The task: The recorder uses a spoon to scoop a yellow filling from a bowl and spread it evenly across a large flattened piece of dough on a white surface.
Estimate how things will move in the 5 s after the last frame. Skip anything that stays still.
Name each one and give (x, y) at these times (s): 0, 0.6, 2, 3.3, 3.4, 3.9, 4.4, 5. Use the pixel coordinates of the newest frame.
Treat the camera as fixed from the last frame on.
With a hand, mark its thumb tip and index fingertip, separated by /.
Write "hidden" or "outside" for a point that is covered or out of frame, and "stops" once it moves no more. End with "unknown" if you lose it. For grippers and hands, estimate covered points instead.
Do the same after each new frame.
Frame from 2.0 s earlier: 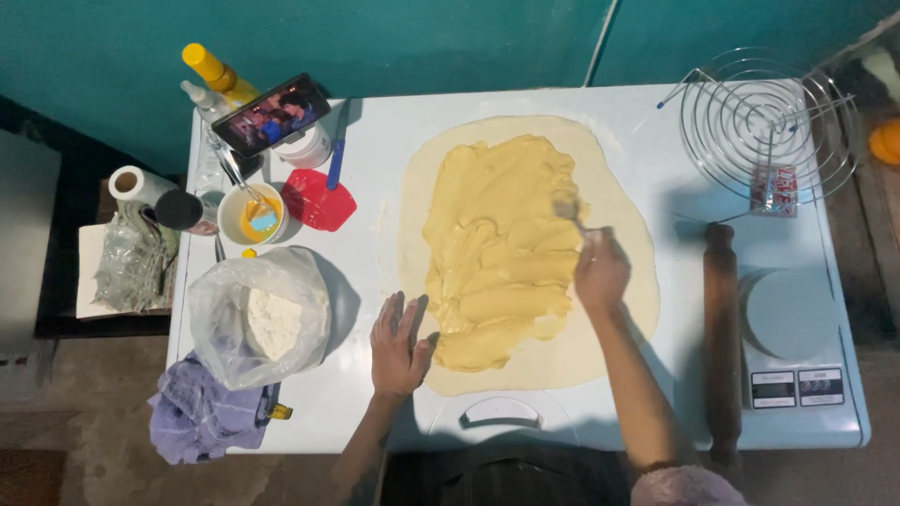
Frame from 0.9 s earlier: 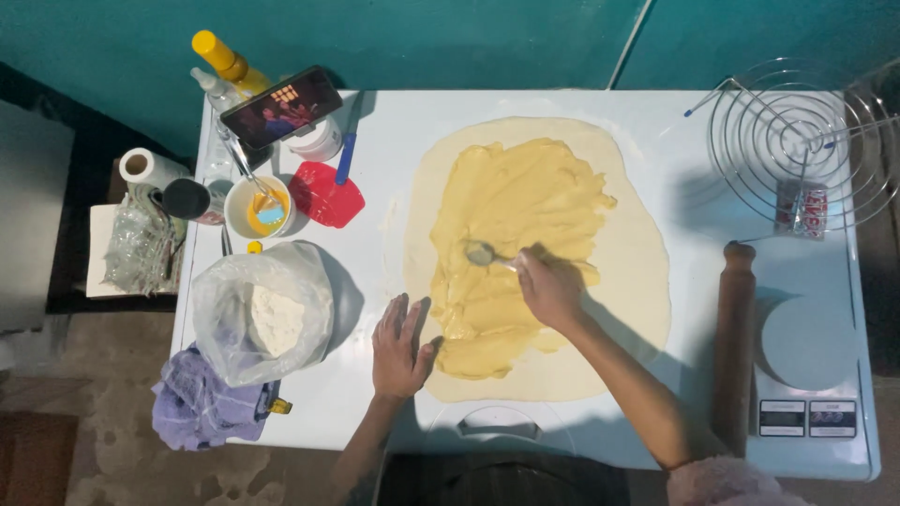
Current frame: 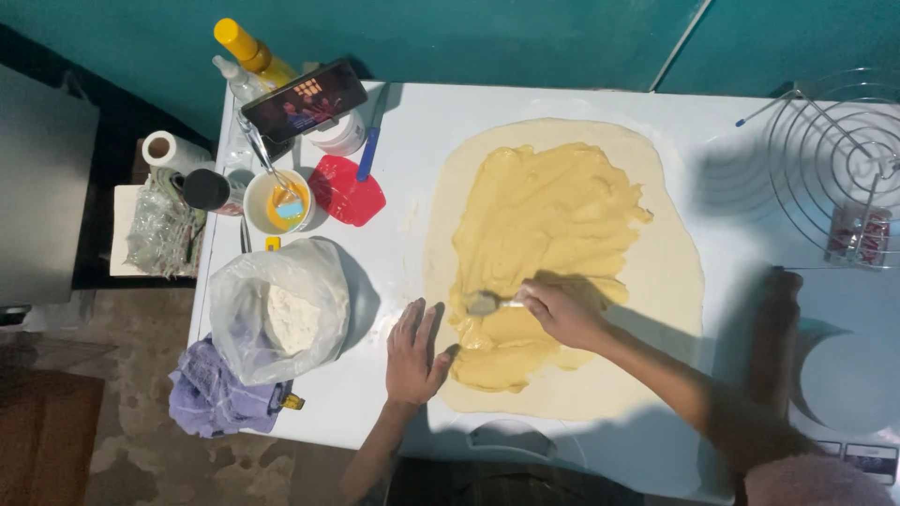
metal spoon: (505, 302) (624, 178) (564, 281) (546, 321) (573, 313) (576, 291) (503, 245) (650, 266)
right hand: (530, 293)/(528, 290) (621, 198)/(635, 185) (599, 294)/(600, 288) (578, 349)/(580, 339) (592, 341)/(593, 334) (584, 322)/(588, 309) (506, 284)/(515, 263) (653, 291)/(663, 272)

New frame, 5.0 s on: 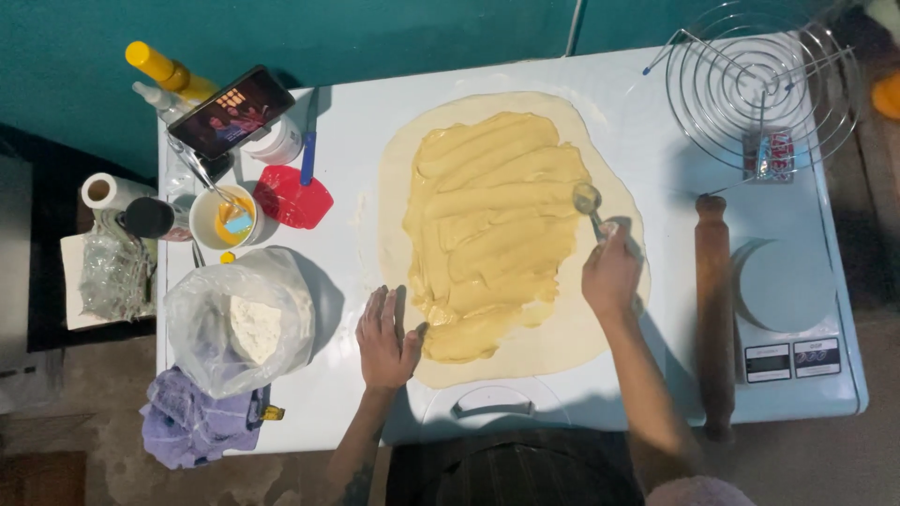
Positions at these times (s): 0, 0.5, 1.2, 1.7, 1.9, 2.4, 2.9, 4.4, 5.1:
metal spoon: (595, 219) (610, 220) (597, 145) (605, 249) (587, 304) (582, 298) (536, 323) (531, 273) (431, 263)
right hand: (601, 242)/(608, 222) (639, 223)/(634, 224) (620, 152)/(621, 149) (623, 254)/(624, 254) (607, 308)/(611, 303) (584, 324)/(587, 317) (537, 361)/(540, 358) (523, 309)/(532, 286) (450, 292)/(451, 274)

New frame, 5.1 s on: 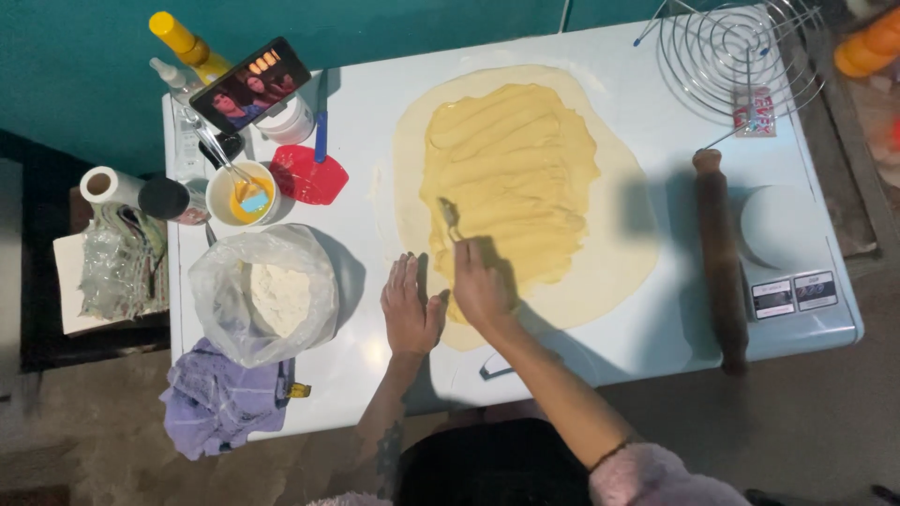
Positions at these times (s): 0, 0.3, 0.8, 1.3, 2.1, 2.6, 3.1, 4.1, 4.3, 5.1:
metal spoon: (454, 232) (576, 203) (588, 220) (580, 256) (634, 219) (629, 191) (602, 135) (599, 279) (614, 269) (580, 300)
right hand: (475, 260)/(474, 243) (563, 236)/(571, 216) (581, 250)/(589, 235) (608, 273)/(612, 262) (649, 226)/(649, 221) (656, 197)/(649, 191) (624, 137)/(619, 131) (614, 291)/(613, 283) (622, 285)/(623, 276) (582, 326)/(579, 316)

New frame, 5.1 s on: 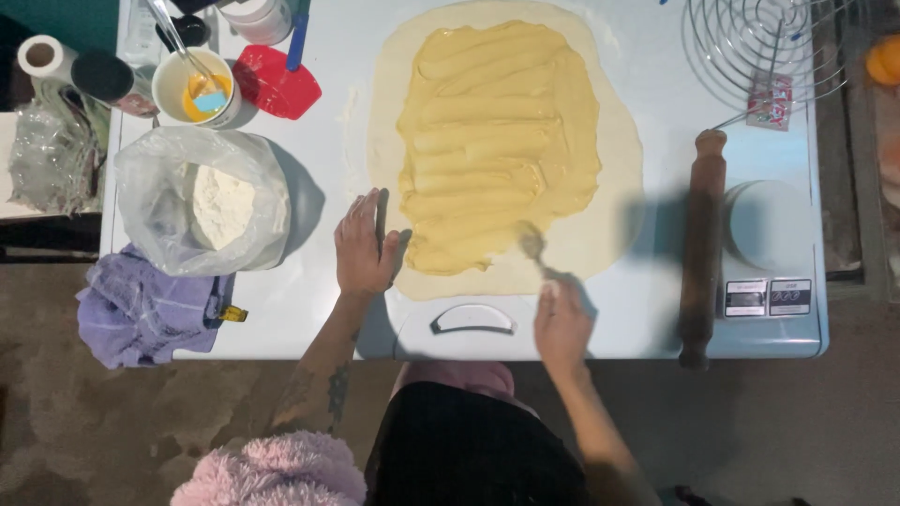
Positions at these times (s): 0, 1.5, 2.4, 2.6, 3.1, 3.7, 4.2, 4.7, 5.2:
metal spoon: (541, 266) (440, 267) (483, 290) (531, 274) (582, 257) (600, 234) (509, 281) (505, 271) (538, 241)
right hand: (538, 291)/(538, 282) (448, 294)/(453, 274) (504, 324)/(493, 304) (543, 312)/(535, 292) (576, 281)/(573, 275) (605, 259)/(606, 250) (532, 297)/(531, 288) (528, 294)/(526, 283) (550, 267)/(550, 257)

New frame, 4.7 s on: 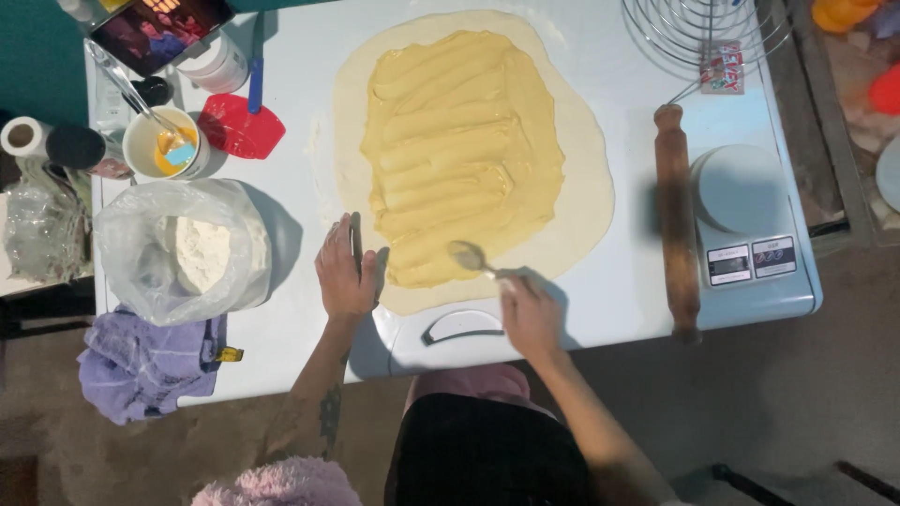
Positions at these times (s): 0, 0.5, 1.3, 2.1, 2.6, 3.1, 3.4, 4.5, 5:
metal spoon: (489, 268) (517, 235) (545, 191) (463, 275) (541, 253) (559, 253) (492, 274) (465, 145) (471, 105)
right hand: (515, 287)/(512, 277) (532, 257)/(531, 248) (546, 218)/(545, 207) (484, 288)/(482, 285) (553, 276)/(548, 269) (564, 280)/(558, 273) (510, 291)/(507, 284) (483, 156)/(477, 158) (489, 118)/(485, 120)

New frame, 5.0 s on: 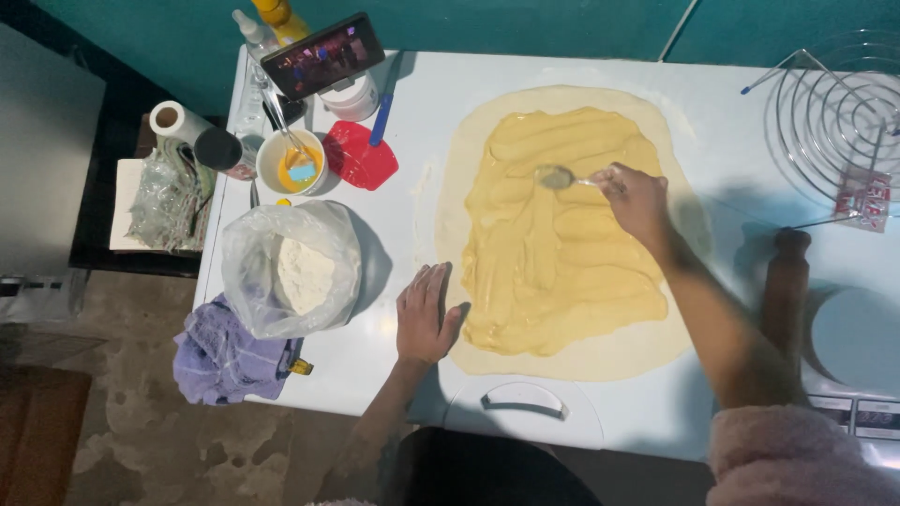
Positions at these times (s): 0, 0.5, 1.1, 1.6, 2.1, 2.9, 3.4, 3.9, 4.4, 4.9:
metal spoon: (579, 180) (532, 170) (524, 133) (548, 123) (558, 127) (513, 160) (613, 125) (628, 115) (530, 157) (541, 173)
right hand: (595, 197)/(590, 197) (554, 173)/(547, 171) (536, 145)/(533, 147) (564, 135)/(556, 132) (563, 140)/(559, 138) (533, 157)/(528, 155) (616, 139)/(623, 134) (634, 135)/(635, 122) (547, 172)/(542, 159) (555, 198)/(568, 183)

